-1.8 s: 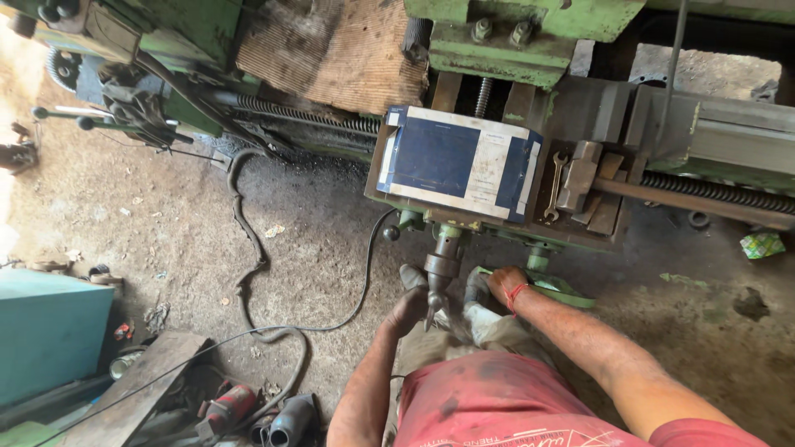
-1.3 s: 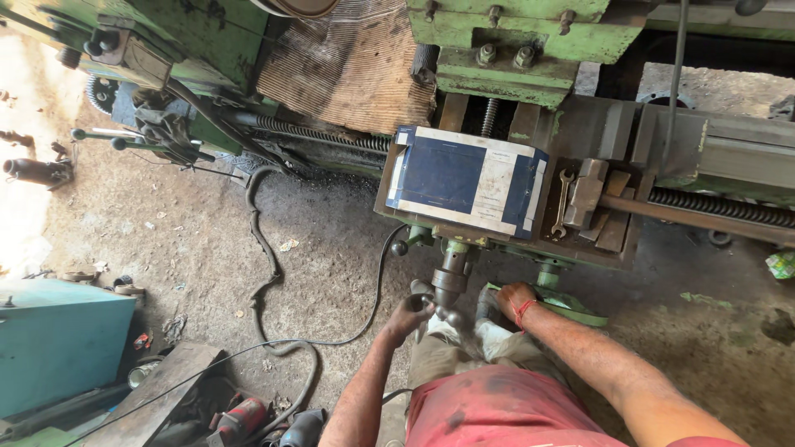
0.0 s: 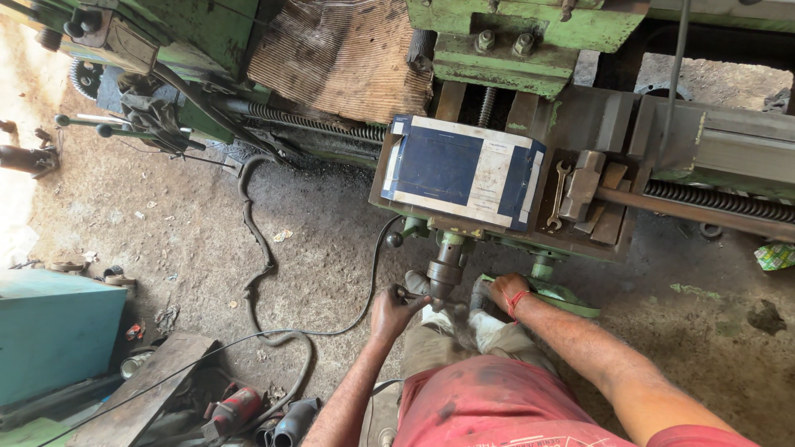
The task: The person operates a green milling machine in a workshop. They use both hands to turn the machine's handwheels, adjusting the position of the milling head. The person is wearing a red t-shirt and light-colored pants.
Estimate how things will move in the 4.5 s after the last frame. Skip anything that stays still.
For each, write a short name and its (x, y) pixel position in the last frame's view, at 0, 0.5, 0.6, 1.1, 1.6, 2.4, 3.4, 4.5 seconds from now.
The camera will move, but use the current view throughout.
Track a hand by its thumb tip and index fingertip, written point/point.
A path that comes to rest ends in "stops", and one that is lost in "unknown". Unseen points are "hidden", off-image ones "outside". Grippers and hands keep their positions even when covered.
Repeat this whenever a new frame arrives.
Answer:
left hand: (430, 301)/(402, 296) (421, 296)/(411, 308) (414, 291)/(415, 308) (425, 296)/(446, 304) (433, 295)/(457, 305) (459, 305)/(462, 307) (478, 307)/(480, 311) (472, 303)/(468, 301)
right hand: (498, 291)/(500, 293) (500, 293)/(502, 293) (499, 292)/(502, 293) (501, 293)/(502, 294) (496, 290)/(492, 276) stops

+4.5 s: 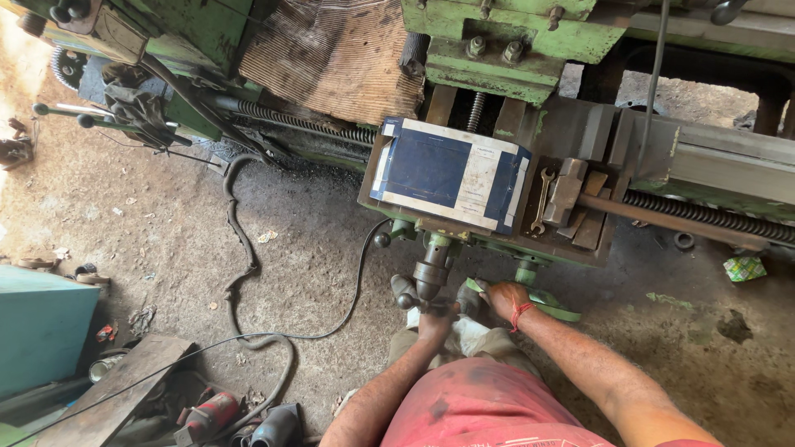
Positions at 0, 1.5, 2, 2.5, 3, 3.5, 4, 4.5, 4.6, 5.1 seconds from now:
left hand: (459, 306)/(454, 304) (421, 302)/(406, 285) (420, 301)/(389, 282) (418, 303)/(390, 297) (418, 302)/(393, 304) (406, 289)/(401, 306) (420, 303)/(437, 311) (432, 303)/(448, 311) (433, 303)/(449, 311) (451, 308)/(454, 313)
right hand: (481, 295)/(478, 280) (480, 294)/(491, 291) (482, 294)/(480, 282) stops

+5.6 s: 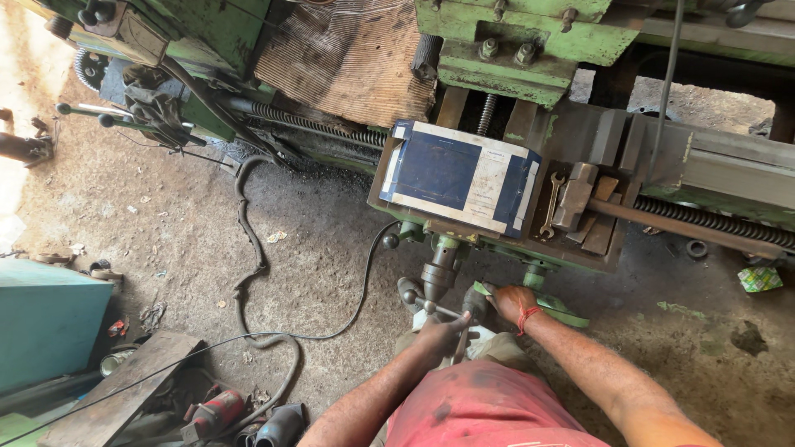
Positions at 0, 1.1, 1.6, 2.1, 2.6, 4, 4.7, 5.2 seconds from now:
steel ball-crank handle: (432, 308) (433, 308) (431, 306) (437, 297) (436, 290) (441, 294) (437, 300) (436, 302)
green handwheel: (532, 305) (533, 306) (532, 301) (518, 301) (511, 285) stops
left hand: (467, 314)/(472, 319) (468, 312)/(464, 310) (453, 301)/(439, 304) (431, 289)/(439, 289) (437, 295)/(428, 287) (436, 297)/(407, 285) (436, 299)/(412, 294) (431, 296)/(420, 300)
right hand: (488, 299)/(486, 285) (488, 299)/(485, 284) (489, 296)/(488, 285) (487, 291)/(499, 291) (489, 286)/(501, 280) (492, 286)/(488, 271) stops

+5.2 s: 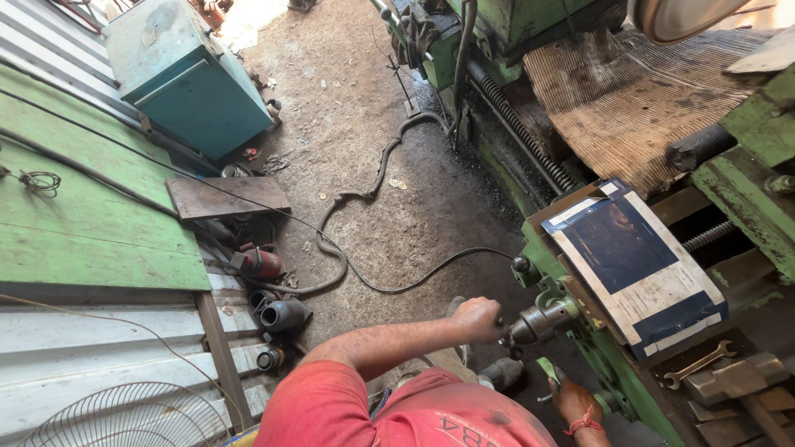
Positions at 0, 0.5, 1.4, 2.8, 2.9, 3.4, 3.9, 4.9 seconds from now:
steel ball-crank handle: (504, 339) (497, 350) (497, 350) (495, 351) (494, 350) (490, 349) stops
green handwheel: (568, 394) (576, 437) (572, 435) stops
left hand: (505, 330)/(492, 325) (497, 339)/(502, 357) (504, 351)/(504, 366) (510, 369)/(504, 380) (511, 370)/(502, 380) (509, 374)/(499, 381) (510, 375)/(501, 376) (508, 372)/(496, 363)
right hand: (546, 377)/(552, 362) (541, 388)/(548, 382) (537, 390)/(542, 379) stops

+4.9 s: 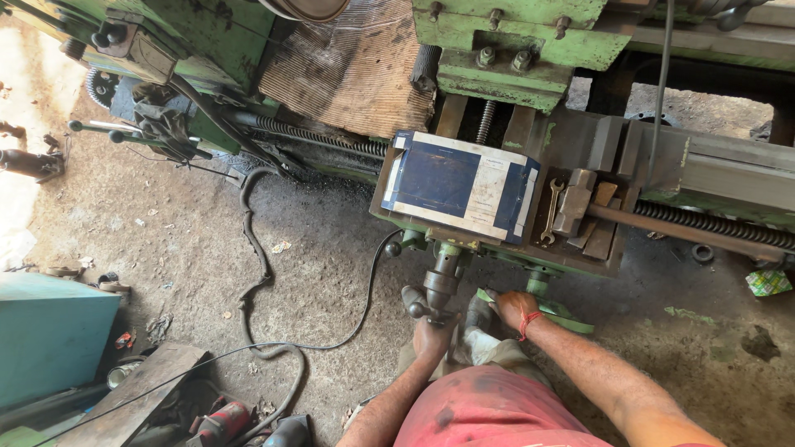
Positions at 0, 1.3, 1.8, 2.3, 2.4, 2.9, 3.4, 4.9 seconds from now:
left hand: (459, 318)/(448, 318) (423, 308)/(436, 317) (426, 312)/(435, 314) (421, 311)/(422, 306) (422, 311)/(423, 307) (423, 313)/(416, 300) (426, 314)/(418, 302) (406, 299)/(423, 315)

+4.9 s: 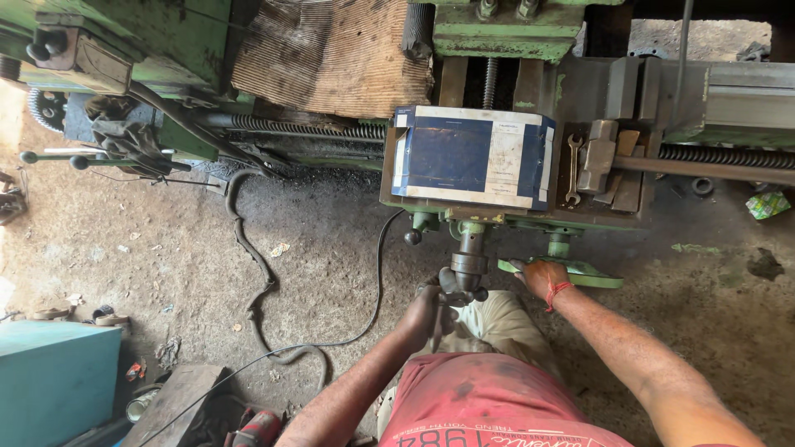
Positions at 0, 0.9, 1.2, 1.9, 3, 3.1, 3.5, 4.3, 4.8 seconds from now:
left hand: (434, 287)/(455, 300) (457, 290)/(474, 301) (464, 292)/(481, 303) (477, 294)/(486, 308) (495, 299)/(504, 306) (496, 299)/(505, 305) (501, 300)/(510, 307) (502, 297)/(513, 306) (511, 296)/(505, 303)
right hand: (517, 275)/(511, 262) (516, 275)/(510, 261) (518, 275)/(511, 260) (515, 275)/(510, 262) (515, 276)/(509, 263) (514, 275)/(509, 263) (517, 277)/(510, 262) (516, 275)/(511, 262) (532, 281)/(530, 257)

